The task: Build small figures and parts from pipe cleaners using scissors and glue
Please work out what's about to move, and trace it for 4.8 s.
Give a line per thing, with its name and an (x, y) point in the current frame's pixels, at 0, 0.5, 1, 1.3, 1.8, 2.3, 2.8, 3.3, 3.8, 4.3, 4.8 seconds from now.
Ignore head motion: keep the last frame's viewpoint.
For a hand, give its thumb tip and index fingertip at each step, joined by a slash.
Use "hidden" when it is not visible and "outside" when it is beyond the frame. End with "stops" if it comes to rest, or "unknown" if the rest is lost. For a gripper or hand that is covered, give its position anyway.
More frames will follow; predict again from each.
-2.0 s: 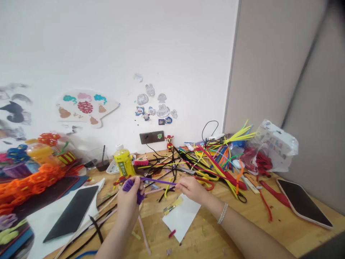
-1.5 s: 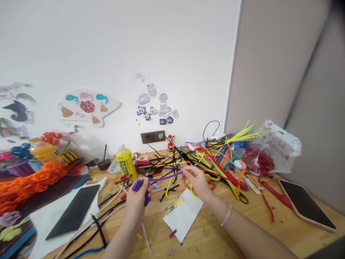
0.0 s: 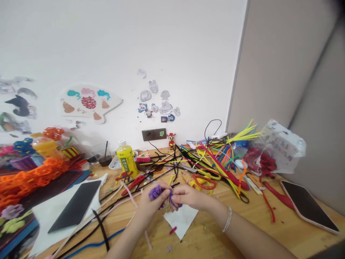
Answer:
bunch of purple pipe cleaners: (156, 192) (156, 191) (156, 190) (157, 189) (156, 188) (159, 189) (162, 192) (154, 188) (159, 190) (159, 190) (164, 194)
left hand: (171, 191)/(169, 192) (169, 185)/(168, 187) (169, 183)/(168, 185) (170, 184)/(168, 186) (169, 183)/(165, 190) (168, 187)/(167, 190) (164, 191)/(168, 195) (163, 183)/(161, 191) (169, 185)/(166, 194) (171, 186)/(167, 195) (177, 191)/(173, 201)
right hand: (171, 198)/(177, 208) (172, 191)/(177, 201) (171, 191)/(178, 199) (172, 191)/(173, 200) (173, 188)/(171, 189) (173, 187)/(173, 194) (176, 183)/(179, 190) (185, 171)/(186, 178) (180, 176)/(184, 186) (182, 174)/(183, 187) (180, 179)/(182, 191)

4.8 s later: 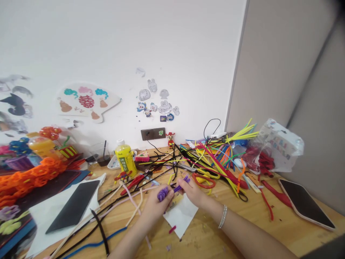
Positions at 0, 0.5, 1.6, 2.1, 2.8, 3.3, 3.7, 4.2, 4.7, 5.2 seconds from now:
bunch of purple pipe cleaners: (163, 194) (163, 194) (162, 193) (159, 198) (166, 208) (167, 206) (170, 195) (170, 195) (169, 192) (167, 199)
left hand: (176, 190)/(172, 200) (176, 191)/(172, 200) (175, 191)/(171, 198) (170, 188)/(168, 197) (172, 187)/(176, 202) (170, 196)/(177, 201) (178, 203)/(167, 174) (176, 200)/(178, 199) (179, 196)/(173, 201) (172, 205)/(177, 203)
right hand: (179, 178)/(181, 191) (183, 174)/(182, 188) (182, 177)/(185, 186) (182, 180)/(184, 185) (170, 194)/(175, 198) (167, 206)/(162, 198) (166, 202)/(164, 190) (170, 191)/(169, 193) (171, 190)/(166, 186) (168, 200)/(162, 198)

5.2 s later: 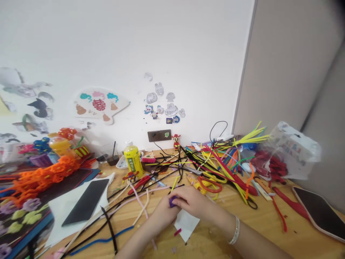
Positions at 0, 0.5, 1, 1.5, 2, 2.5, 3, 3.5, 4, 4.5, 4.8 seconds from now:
bunch of purple pipe cleaners: (173, 201) (122, 180) (123, 176) (156, 187) (173, 198) (173, 213) (172, 215) stops
pipe cleaner figure head with red hat: (131, 177) (131, 178) (134, 174) (175, 185) (174, 184) (173, 187) stops
left hand: (178, 207)/(182, 206) (126, 178)/(126, 174) (136, 173)/(135, 173) (168, 181)/(166, 183) (185, 198)/(178, 205) (184, 197)/(181, 202) (184, 198)/(180, 204) (182, 201)/(177, 206) (182, 202)/(178, 203) stops
right hand: (174, 202)/(168, 199) (176, 198)/(169, 192) (178, 191)/(173, 185) (177, 187)/(174, 182) (177, 187)/(174, 180) (176, 190)/(173, 183) (175, 191)/(172, 187) (176, 190)/(171, 187) (175, 190)/(171, 187) (178, 184)/(176, 192) (176, 188)/(174, 191)

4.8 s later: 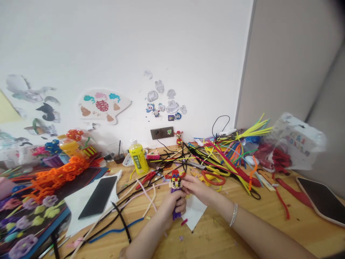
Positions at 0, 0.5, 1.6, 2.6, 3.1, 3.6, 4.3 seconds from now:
bunch of purple pipe cleaners: (176, 206) (175, 202) (177, 190) (179, 186) (184, 193) (182, 184) (177, 184)
pipe cleaner figure head with red hat: (176, 180) (178, 175) hidden hidden hidden hidden (186, 189)
left hand: (185, 195)/(183, 193) (185, 194)/(184, 192) (184, 193)/(184, 183) (186, 188)/(183, 196) (184, 186)/(188, 198) (186, 186)/(186, 183) (186, 183)/(182, 181)
right hand: (181, 182)/(179, 185) (183, 175)/(179, 176) (180, 186)/(177, 186) (182, 184)/(174, 185) (184, 185)/(177, 190) (181, 181)/(175, 181) (181, 181)/(183, 181)

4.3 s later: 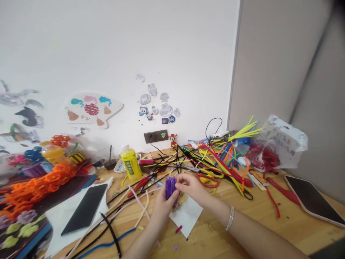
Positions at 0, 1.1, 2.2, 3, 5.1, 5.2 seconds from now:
bunch of purple pipe cleaners: (171, 189) (163, 184) (158, 183) (178, 198) (159, 197) (159, 197)
yellow hot glue gun: hidden (199, 185) (199, 185) (211, 150) (200, 180) (200, 182)
left hand: (179, 188)/(176, 186) (172, 184)/(169, 187) (167, 181)/(163, 187) (176, 205)/(181, 203) (171, 197)/(168, 201) (171, 197)/(167, 202)
right hand: (175, 186)/(177, 186) (187, 171)/(183, 169) (214, 166)/(209, 166) (208, 154)/(206, 153) (200, 189)/(196, 190) (200, 189)/(196, 190)

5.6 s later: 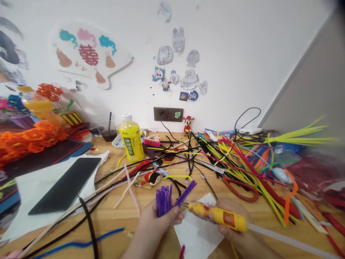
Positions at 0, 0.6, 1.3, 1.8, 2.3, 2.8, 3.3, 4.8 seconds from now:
bunch of purple pipe cleaners: (164, 201) (164, 202) (164, 202) (168, 205) (175, 218) (171, 215) (170, 212) (161, 204)
yellow hot glue gun: (223, 217) (226, 214) (236, 203) (218, 191) (238, 204) stops
left hand: (183, 206)/(176, 206) (184, 208)/(177, 208) (184, 208)/(177, 208) (187, 213)/(179, 212) (193, 231)/(187, 226) (190, 229)/(189, 229) (194, 226)/(187, 223) (184, 208)/(175, 205)
right hand: (219, 227)/(220, 228) (219, 220)/(222, 226) (226, 207)/(226, 212) (224, 196)/(220, 187) (187, 223)/(184, 209) (177, 208)/(174, 214) (177, 198)/(175, 203) (200, 219)/(191, 221)

